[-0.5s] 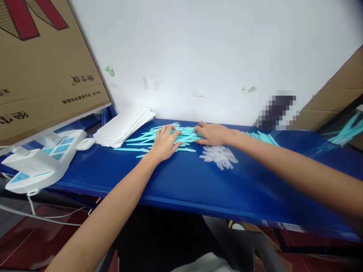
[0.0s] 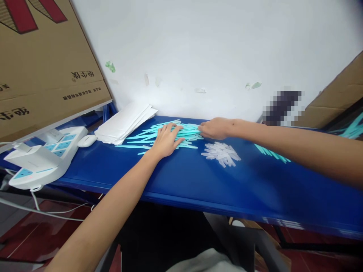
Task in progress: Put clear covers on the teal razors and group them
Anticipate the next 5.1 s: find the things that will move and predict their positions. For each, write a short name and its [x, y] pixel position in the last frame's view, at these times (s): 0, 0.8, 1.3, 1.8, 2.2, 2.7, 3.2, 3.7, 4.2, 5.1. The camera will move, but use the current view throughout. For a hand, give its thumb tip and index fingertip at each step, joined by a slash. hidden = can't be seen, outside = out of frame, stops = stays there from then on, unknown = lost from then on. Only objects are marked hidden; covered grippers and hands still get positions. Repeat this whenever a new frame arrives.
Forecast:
bunch of teal razors: [186, 144] [192, 162] [191, 170] [190, 162] [189, 161] [187, 160] [190, 159] [192, 160] [191, 162] [191, 163]
left hand: [183, 138]/[183, 129] [190, 173]/[195, 151] [187, 175]/[184, 173] [183, 169]/[177, 178] [182, 166]/[177, 176] [182, 166]/[177, 178] [183, 161]/[177, 170] [183, 162]/[180, 169] [184, 163]/[182, 170] [185, 164]/[179, 172]
right hand: [202, 135]/[204, 134] [206, 168]/[214, 174] [200, 171]/[196, 174] [201, 156]/[199, 164] [204, 160]/[206, 168] [204, 163]/[200, 160] [202, 159]/[202, 152] [205, 156]/[205, 154] [200, 160]/[203, 160] [199, 161]/[207, 173]

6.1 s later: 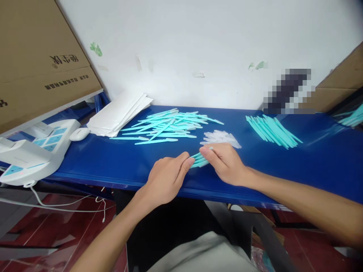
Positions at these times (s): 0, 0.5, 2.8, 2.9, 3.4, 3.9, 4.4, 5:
bunch of teal razors: [198, 160] [196, 160] [210, 129] [221, 126] [286, 122] hidden hidden hidden
bunch of teal razors: hidden hidden hidden hidden hidden hidden [157, 140] [146, 145]
left hand: [193, 159]/[183, 172] [187, 157]/[177, 172] [207, 142]/[193, 119] [218, 143]/[202, 119] [154, 141]/[152, 130] [148, 142]/[149, 139] [157, 137]/[156, 139] [133, 142]/[130, 142]
right hand: [200, 147]/[217, 161] [208, 139]/[220, 157] [203, 141]/[194, 147] [212, 134]/[208, 146] [280, 122]/[293, 125] unknown

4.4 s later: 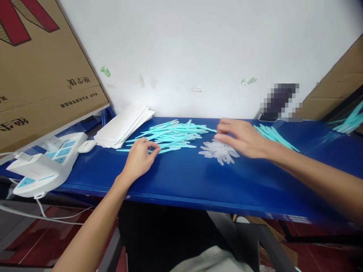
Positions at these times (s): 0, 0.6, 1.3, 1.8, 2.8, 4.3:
bunch of teal razors: [159, 151] [149, 156] [157, 156] [161, 158] [181, 173] [184, 176]
left hand: [159, 149]/[159, 150] [137, 154]/[134, 154] [154, 159]/[151, 151] [159, 162]/[158, 158] [172, 176]/[175, 175] [182, 181]/[181, 185]
right hand: [214, 136]/[220, 142] [200, 139]/[200, 140] [204, 136]/[201, 137] [203, 135]/[205, 139] [199, 175]/[194, 174] [194, 176]/[191, 171]

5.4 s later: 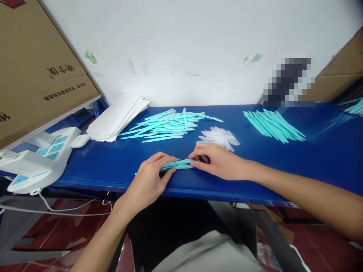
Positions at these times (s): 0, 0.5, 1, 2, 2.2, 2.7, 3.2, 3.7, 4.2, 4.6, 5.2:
bunch of teal razors: [178, 165] [167, 160] [182, 171] [182, 167] [183, 167] [186, 169] [186, 175] [187, 172] [179, 159] [171, 151] [164, 154]
left hand: [176, 167]/[180, 162] [151, 166]/[152, 148] [178, 175]/[182, 172] [181, 170]/[183, 164] [181, 170]/[176, 172] [183, 172]/[179, 175] [191, 182]/[182, 183] [195, 176]/[189, 185] [177, 162]/[186, 173] [171, 153]/[180, 163] [165, 155]/[175, 168]
right hand: [191, 163]/[188, 163] [194, 159]/[193, 160] [191, 168]/[186, 165] [192, 169]/[189, 167] [194, 167]/[188, 167] [193, 169]/[180, 163] [198, 169]/[194, 171] [193, 164]/[194, 164] [175, 150]/[177, 152] [169, 137]/[193, 147] [168, 147]/[180, 146]

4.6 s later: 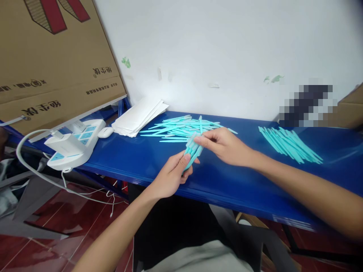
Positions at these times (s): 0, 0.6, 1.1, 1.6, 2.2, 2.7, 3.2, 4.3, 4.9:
bunch of teal razors: [192, 152] [187, 153] [193, 153] [199, 154] [214, 167] [216, 167] [192, 155] [190, 150] [211, 131]
bunch of clear razor covers: [194, 139] [191, 140] [196, 141] [205, 144] [219, 156] [223, 159] hidden [237, 140] hidden
left hand: [192, 153]/[197, 164] [187, 154]/[193, 167] [192, 156]/[196, 168] [198, 159]/[200, 172] [217, 167]/[219, 184] [214, 168]/[214, 188] [189, 155]/[188, 172] [194, 159]/[184, 171] [222, 137]/[226, 140]
right hand: [194, 139]/[212, 151] [194, 146]/[202, 148] [198, 150]/[217, 158] [206, 152]/[213, 158] [212, 148]/[216, 167] [215, 151]/[214, 176] unknown

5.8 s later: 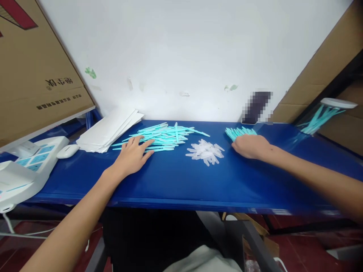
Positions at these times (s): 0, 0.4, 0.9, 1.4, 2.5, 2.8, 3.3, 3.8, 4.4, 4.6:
bunch of teal razors: [156, 148] [157, 148] [156, 150] [157, 163] [162, 174] [162, 174] [159, 170] [158, 170] [159, 173] [162, 173]
left hand: [153, 149]/[155, 140] [153, 149]/[154, 145] [151, 153]/[152, 153] [138, 169]/[138, 171] [147, 175]/[147, 175] [163, 186]/[165, 187] [148, 178]/[149, 179] [153, 177]/[152, 180] [155, 179]/[159, 176] [156, 178]/[163, 176]
right hand: [233, 144]/[240, 151] [240, 141]/[245, 149] [219, 140]/[225, 143] [188, 162]/[189, 158] [183, 171]/[183, 174] [178, 174]/[178, 176] [174, 177]/[173, 173] [178, 172]/[175, 172] [179, 172]/[171, 167] [178, 175]/[170, 171]

